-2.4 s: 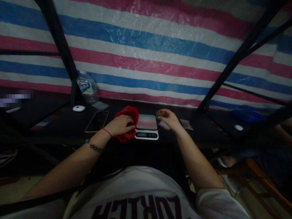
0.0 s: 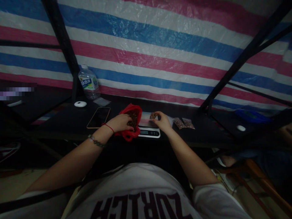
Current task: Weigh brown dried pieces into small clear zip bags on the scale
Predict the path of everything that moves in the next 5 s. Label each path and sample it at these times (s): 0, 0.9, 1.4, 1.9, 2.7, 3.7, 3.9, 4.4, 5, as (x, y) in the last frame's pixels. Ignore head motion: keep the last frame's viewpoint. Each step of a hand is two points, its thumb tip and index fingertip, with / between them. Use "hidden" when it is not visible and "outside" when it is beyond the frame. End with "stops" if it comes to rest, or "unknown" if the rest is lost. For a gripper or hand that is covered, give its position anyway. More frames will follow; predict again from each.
left hand: (134, 128)/(132, 124) (133, 126)/(135, 124) (132, 122)/(133, 123) (133, 124)/(134, 125) (137, 118)/(138, 120) (151, 113)/(155, 114) (151, 113)/(154, 113) (147, 111)/(150, 111) (146, 115)/(149, 115)
right hand: (153, 120)/(153, 114) (163, 113)/(162, 111) (163, 113)/(162, 112) (163, 113)/(162, 112) (168, 111)/(166, 110) (169, 110)/(167, 109) (168, 110)/(167, 109) (168, 111)/(167, 109) (164, 127)/(164, 123)

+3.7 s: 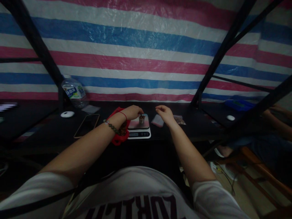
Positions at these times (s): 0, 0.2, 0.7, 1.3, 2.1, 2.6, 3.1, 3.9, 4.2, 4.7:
small clear zip bag: (158, 121) (158, 121) (158, 121) (158, 121) (158, 121) (157, 121) (158, 120) (158, 108) (135, 121) (134, 128)
left hand: (140, 115)/(144, 115) (139, 115)/(143, 114) (135, 113)/(139, 113) (133, 117)/(137, 117) (140, 116)/(141, 116) (141, 117)/(141, 117) (136, 112)/(139, 111) (135, 121)/(137, 120) (139, 132)/(135, 130) (135, 134)/(133, 137)
right hand: (156, 110)/(155, 108) (156, 110)/(155, 109) (156, 110)/(156, 109) (155, 126)/(155, 123) (154, 124)/(157, 126) (158, 123)/(156, 123) (161, 118)/(161, 118) (161, 107)/(161, 110) (133, 122)/(136, 125) (129, 131)/(137, 133)

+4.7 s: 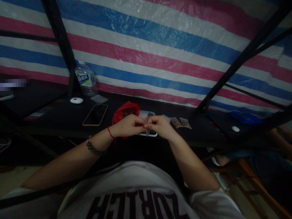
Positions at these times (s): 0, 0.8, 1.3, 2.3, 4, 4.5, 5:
small clear zip bag: (147, 125) (147, 125) (144, 119) (114, 109) (118, 112) stops
left hand: (147, 130)/(144, 133) (143, 126)/(141, 131) (144, 123)/(140, 128) (120, 112)/(116, 104) (123, 115)/(120, 109) stops
right hand: (143, 126)/(148, 129) (148, 129)/(154, 132) (147, 122)/(142, 123) (126, 122)/(124, 122) unknown

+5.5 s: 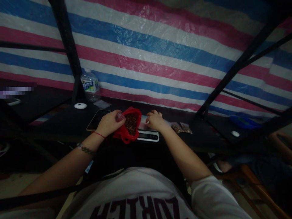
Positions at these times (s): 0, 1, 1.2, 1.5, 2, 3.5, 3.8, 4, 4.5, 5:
right hand: (147, 125)/(146, 124) (154, 118)/(153, 118) (154, 118)/(153, 119) (154, 117)/(153, 119) (154, 117)/(153, 118) (130, 122)/(128, 125) (130, 122)/(126, 123) (131, 118)/(127, 119) (153, 111)/(150, 109) (156, 119)/(153, 117)

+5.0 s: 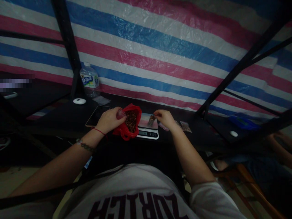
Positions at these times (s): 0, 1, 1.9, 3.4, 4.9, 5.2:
red plastic bag of brown dried pieces: (129, 122) (129, 122) (129, 122) (125, 118) stops
small clear measuring cup: (151, 120) (150, 121) (136, 120) (161, 114) (166, 116) (164, 115)
small clear zip bag: (120, 114) (119, 113) (131, 123) (122, 121) (125, 124) (125, 128)
left hand: (125, 117)/(122, 110) (125, 116)/(122, 109) (135, 127)/(137, 116) (124, 124)/(122, 123) (128, 128)/(128, 125) (125, 132)/(128, 130)
right hand: (156, 117)/(153, 115) (152, 118)/(148, 117) (137, 119)/(134, 123) (158, 117)/(161, 107) (163, 119)/(166, 110) (161, 119)/(163, 111)

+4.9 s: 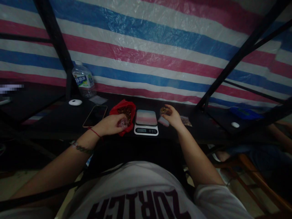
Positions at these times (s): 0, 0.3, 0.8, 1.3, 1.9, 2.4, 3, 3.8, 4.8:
small clear measuring cup: (164, 111) (163, 111) (124, 112) (139, 112) (149, 116) stops
small clear zip bag: (123, 123) (123, 127) (123, 131) (123, 132) (123, 125) stops
left hand: (126, 127)/(125, 123) (123, 130)/(126, 128) (124, 133)/(125, 133) (125, 134)/(127, 133) (126, 127)/(126, 126) stops
right hand: (162, 115)/(165, 105) (160, 115)/(162, 107) (126, 116)/(122, 109) (137, 116)/(135, 107) (147, 119)/(146, 111) (155, 133)/(154, 127) (155, 136)/(154, 132) stops

